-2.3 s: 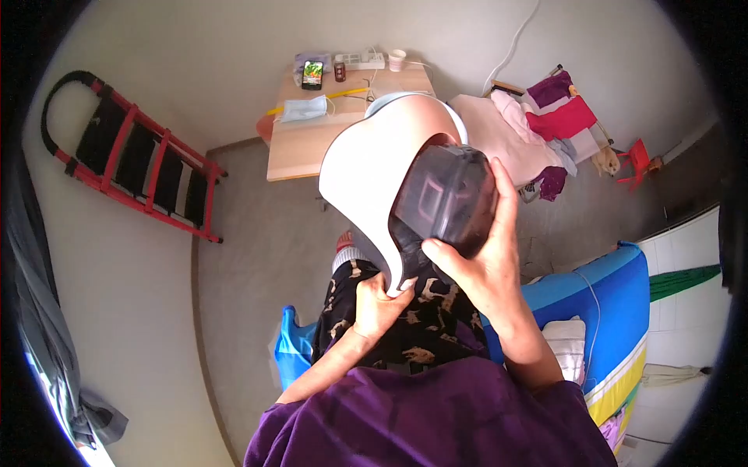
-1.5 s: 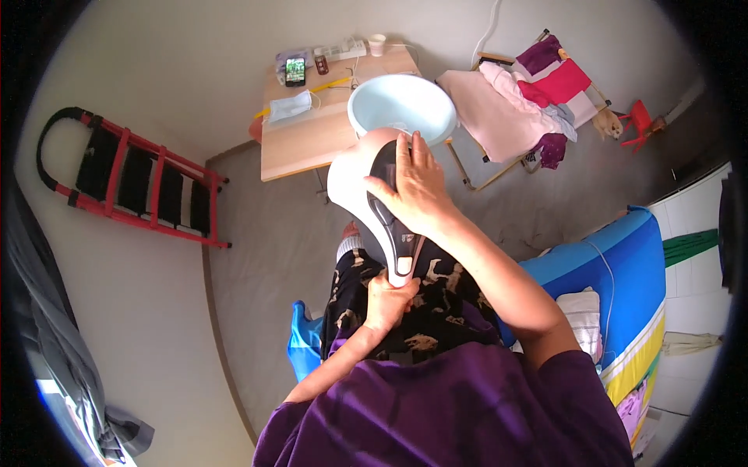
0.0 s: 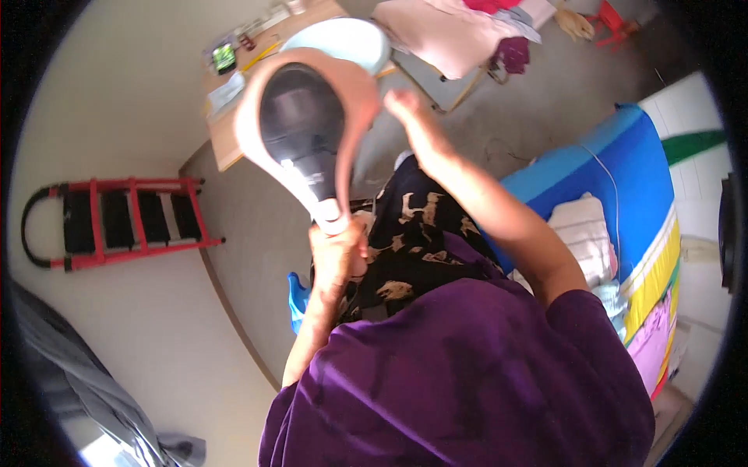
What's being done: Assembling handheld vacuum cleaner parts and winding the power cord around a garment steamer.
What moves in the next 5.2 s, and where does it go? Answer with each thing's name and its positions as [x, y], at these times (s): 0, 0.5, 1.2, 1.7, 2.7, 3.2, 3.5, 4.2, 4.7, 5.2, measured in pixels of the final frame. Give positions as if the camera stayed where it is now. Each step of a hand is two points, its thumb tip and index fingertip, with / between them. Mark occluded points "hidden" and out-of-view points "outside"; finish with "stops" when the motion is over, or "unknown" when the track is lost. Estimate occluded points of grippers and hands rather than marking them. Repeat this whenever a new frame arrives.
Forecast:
pink handheld vacuum cleaner: [311, 140] [194, 113] [242, 143] [249, 119] stops
dark translucent dust cup: [300, 114] [153, 100] [228, 127] [237, 106] stops
white vacuum power cord: hidden [354, 203] [399, 139] [357, 109] [365, 163] [396, 187] [350, 216] [357, 160] [334, 140] [328, 149]
left hand: [357, 219]/[355, 232] [250, 175]/[258, 190] [264, 157]/[265, 168] [268, 132]/[268, 142] [218, 133]/[222, 140] [213, 80]/[220, 70] [210, 76]/[215, 62] [185, 132]/[175, 124] [318, 173]/[308, 154] [319, 148]/[320, 155]
right hand: [379, 105]/[378, 101] [376, 196]/[391, 189] [462, 119]/[472, 128] [427, 96]/[424, 110] [401, 172]/[404, 177] [403, 189]/[411, 193] [412, 201]/[409, 193] [380, 166]/[385, 164] [382, 151]/[378, 147] [353, 151]/[352, 152]

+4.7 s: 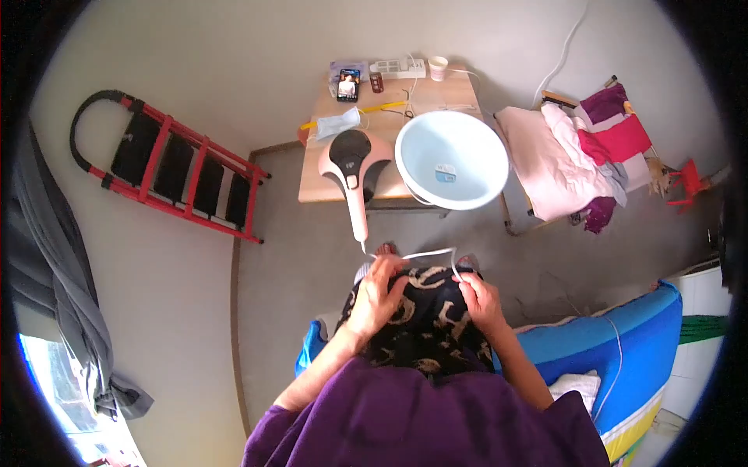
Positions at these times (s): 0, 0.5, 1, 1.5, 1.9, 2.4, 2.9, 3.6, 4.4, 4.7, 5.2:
white vacuum power cord: [429, 253] [424, 268] [424, 235] [411, 226] [414, 219] [415, 237] [419, 251] [423, 270] [391, 244] [378, 247] [395, 239]
left hand: [402, 279]/[403, 260] [417, 264]/[413, 266] [392, 224]/[388, 238] [401, 253]/[404, 243] [401, 245]/[398, 236] [409, 256]/[402, 248] [413, 277]/[405, 251] [420, 285]/[412, 272] [395, 242]/[393, 243] [379, 228]/[379, 233] [397, 238]/[396, 232]
right hand: [462, 281]/[459, 275] [444, 283]/[441, 281] [466, 295]/[461, 297] [428, 291]/[425, 300] [423, 284]/[418, 293] [402, 289]/[403, 297] [402, 298]/[400, 302] [403, 307]/[403, 304] [413, 301]/[414, 308] [487, 302]/[487, 307] [433, 211]/[425, 214]

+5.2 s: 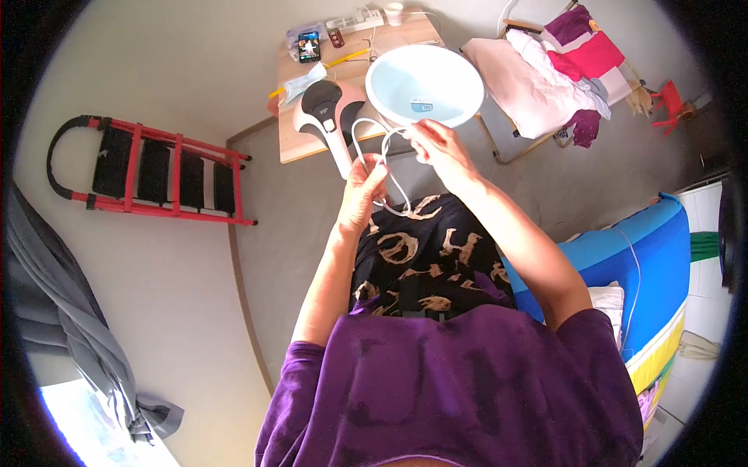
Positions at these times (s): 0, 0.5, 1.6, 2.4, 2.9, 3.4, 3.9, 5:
white vacuum power cord: [380, 166] [365, 162] [365, 166] [368, 169] [378, 175] [362, 169] [346, 165] [361, 173]
left hand: [381, 165]/[379, 162] [380, 166]/[379, 168] [379, 171]/[377, 167] [388, 172]/[387, 176] [401, 177]/[402, 178] [377, 165]/[384, 176] [355, 155]/[357, 170] [380, 167]/[380, 167]
right hand: [411, 128]/[404, 135] [362, 134]/[359, 141] [397, 136]/[393, 149] [376, 138]/[372, 159] [376, 130]/[369, 130] [400, 177]/[396, 188] [471, 167]/[467, 178] [363, 150]/[367, 141]

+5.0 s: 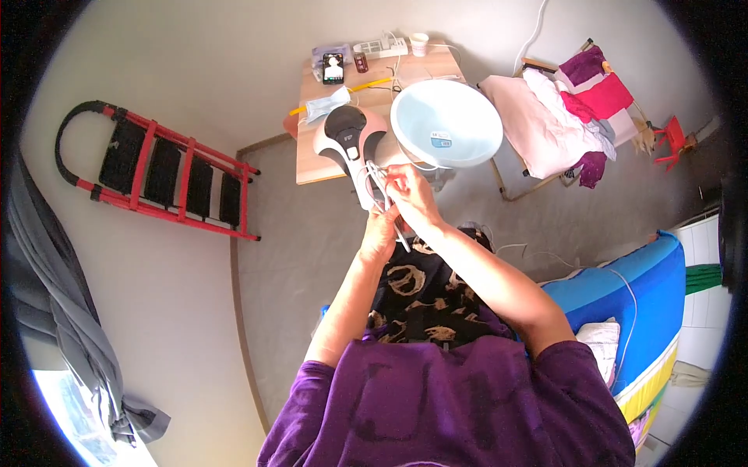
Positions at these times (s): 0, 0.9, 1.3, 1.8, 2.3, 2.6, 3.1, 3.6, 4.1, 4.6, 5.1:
white vacuum power cord: [383, 202] [345, 196] [367, 194] [413, 214] [406, 216] [404, 212] [366, 203] [343, 200] [342, 206] [339, 207] [347, 210]
left hand: [403, 198]/[402, 198] [345, 181]/[348, 191] [375, 186]/[374, 199] [432, 224]/[426, 223] [422, 224]/[423, 222] [423, 220]/[422, 219] [386, 199]/[386, 206] [357, 194]/[365, 199] [340, 189]/[348, 199] [346, 190]/[352, 198] [361, 204]/[364, 217]
right hand: [388, 180]/[392, 171] [498, 237]/[498, 237] [474, 186]/[458, 187] [431, 172]/[424, 176] [418, 178]/[419, 182] [424, 177]/[425, 179] [425, 212]/[418, 211] [457, 229]/[447, 242] [479, 244]/[460, 244] [480, 245]/[480, 245] [488, 239]/[492, 248]

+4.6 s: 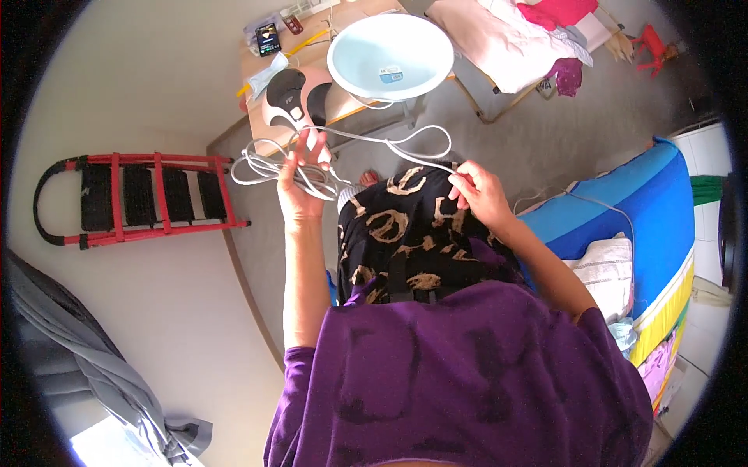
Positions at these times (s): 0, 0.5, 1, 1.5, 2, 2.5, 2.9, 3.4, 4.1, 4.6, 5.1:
white vacuum power cord: [290, 173] [305, 172] [302, 168] [305, 166] [292, 164] [279, 173] [300, 166] [322, 161] [317, 160] [311, 155] [345, 160]
left hand: [291, 155]/[301, 160] [306, 164]/[316, 176] [295, 160]/[306, 171] [301, 153]/[311, 164] [284, 153]/[298, 153] [281, 160]/[293, 162] [304, 152]/[308, 151] [324, 150]/[341, 149] [327, 150]/[332, 155] [326, 150]/[325, 160] [355, 149]/[358, 153]
right hand: [455, 175]/[456, 175] [469, 167]/[476, 175] [427, 188]/[399, 171] [376, 195]/[375, 155] [385, 195]/[388, 199] [489, 111]/[482, 120] [486, 125]/[478, 132] [389, 182]/[358, 161] [404, 199]/[380, 184] [488, 145]/[478, 152] [374, 112]/[372, 126]

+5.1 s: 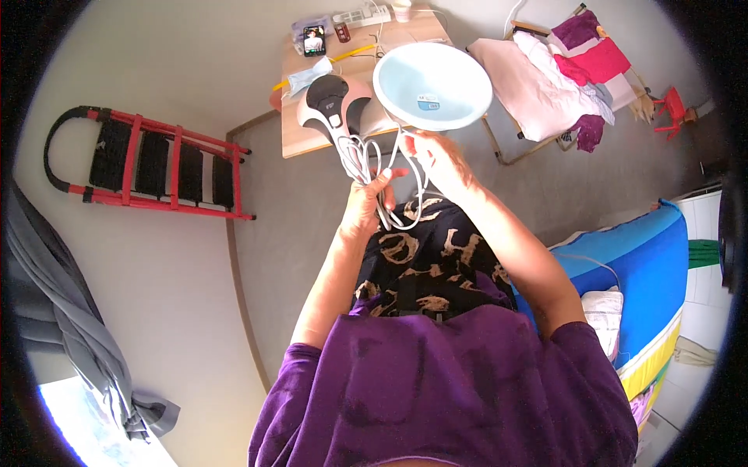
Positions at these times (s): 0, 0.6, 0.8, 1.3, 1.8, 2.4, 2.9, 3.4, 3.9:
white vacuum power cord: [378, 179] [378, 181] [365, 166] [348, 171] [368, 172] [384, 181] [381, 184] [335, 171] [328, 175]
left hand: [388, 170]/[389, 174] [399, 177]/[398, 181] [385, 166]/[389, 170] [359, 167]/[365, 175] [389, 176]/[387, 171] [400, 177]/[401, 175] [405, 189]/[404, 178] [346, 164]/[345, 165] [340, 168]/[339, 171]
right hand: [418, 139]/[411, 152] [391, 146]/[394, 145] [407, 160]/[397, 172] [473, 200]/[469, 205] [406, 153]/[414, 156] [380, 131]/[395, 137] [383, 124]/[394, 130] [449, 241]/[452, 236] [433, 232]/[430, 237]

